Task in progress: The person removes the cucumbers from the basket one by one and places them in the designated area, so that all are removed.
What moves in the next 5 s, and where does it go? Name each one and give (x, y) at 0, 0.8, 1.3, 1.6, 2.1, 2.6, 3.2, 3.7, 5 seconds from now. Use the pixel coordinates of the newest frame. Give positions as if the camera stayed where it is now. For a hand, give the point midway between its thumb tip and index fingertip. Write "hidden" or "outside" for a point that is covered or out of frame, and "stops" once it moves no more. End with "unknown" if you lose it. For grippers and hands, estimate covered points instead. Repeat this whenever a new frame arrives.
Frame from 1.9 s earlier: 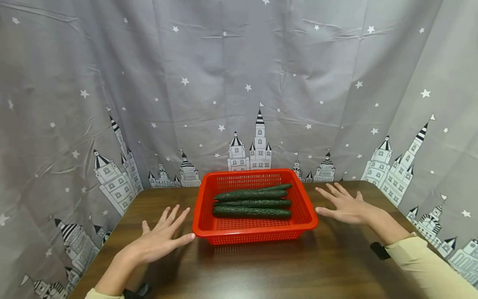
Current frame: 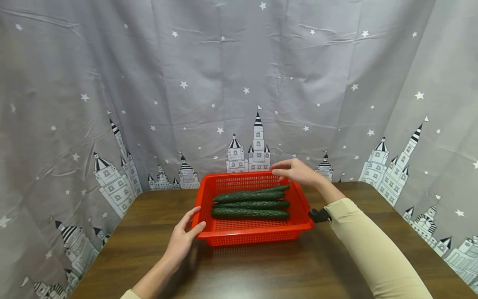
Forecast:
right hand: (262, 171) (247, 173) (243, 180) (243, 183) (243, 192) (246, 198) (249, 198) stops

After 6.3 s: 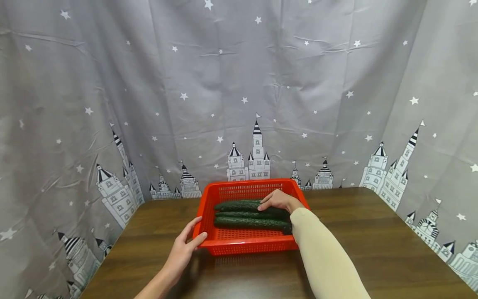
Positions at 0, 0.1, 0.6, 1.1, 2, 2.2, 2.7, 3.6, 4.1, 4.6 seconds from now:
dark green cucumber: (251, 205) (250, 205) (251, 205) (251, 205) (253, 201) (254, 198) (257, 190) (275, 176) (289, 171) (305, 171)
right hand: (250, 205) (250, 206) (250, 205) (251, 205) (253, 200) (252, 197) (257, 190) (274, 177) (287, 172) (303, 172)

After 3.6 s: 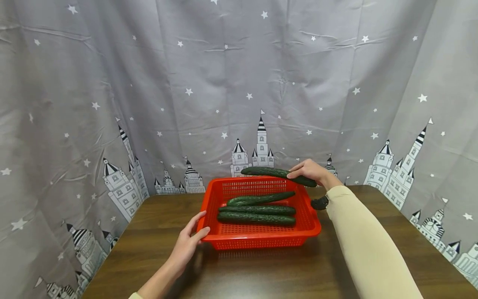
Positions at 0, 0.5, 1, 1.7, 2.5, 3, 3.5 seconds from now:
dark green cucumber: (279, 173) (293, 168) (309, 168) (330, 172) (351, 182) (365, 191) (370, 199)
right hand: (278, 174) (291, 170) (307, 170) (327, 175) (346, 187) (361, 197) (367, 204)

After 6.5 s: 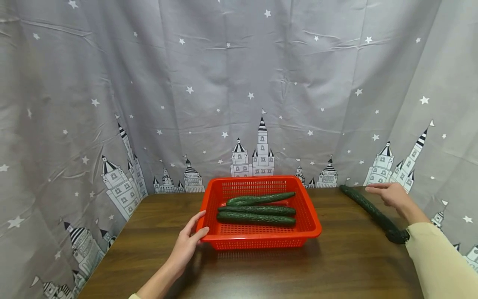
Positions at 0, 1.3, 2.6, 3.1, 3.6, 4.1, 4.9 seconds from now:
right hand: (356, 187) (305, 171) (268, 177) (261, 181) (258, 188) (259, 195) (259, 203)

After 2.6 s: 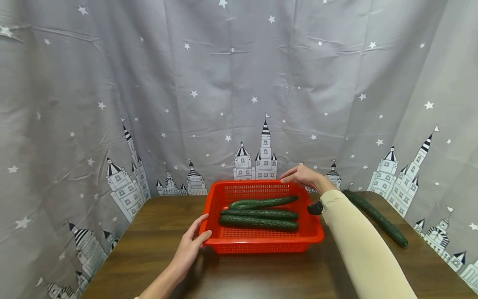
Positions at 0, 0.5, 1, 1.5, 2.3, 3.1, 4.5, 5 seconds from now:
right hand: (271, 180) (264, 185) (261, 191) (261, 199) (262, 206) (260, 205) stops

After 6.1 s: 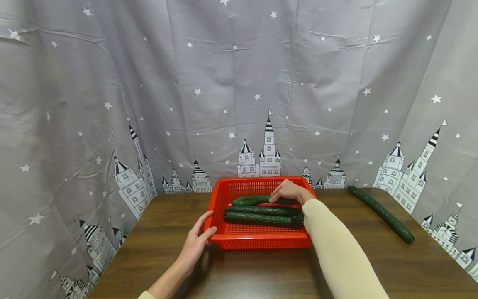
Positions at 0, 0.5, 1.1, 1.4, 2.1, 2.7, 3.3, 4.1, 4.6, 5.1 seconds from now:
green cucumber with a thicker end: (267, 199) (270, 193) (275, 182) (281, 176) (300, 170) (319, 172) (333, 176) (345, 183) (353, 191) hidden
right hand: (261, 198) (264, 192) (270, 181) (276, 176) (294, 170) (310, 171) (323, 175) (336, 183) (343, 191) unknown

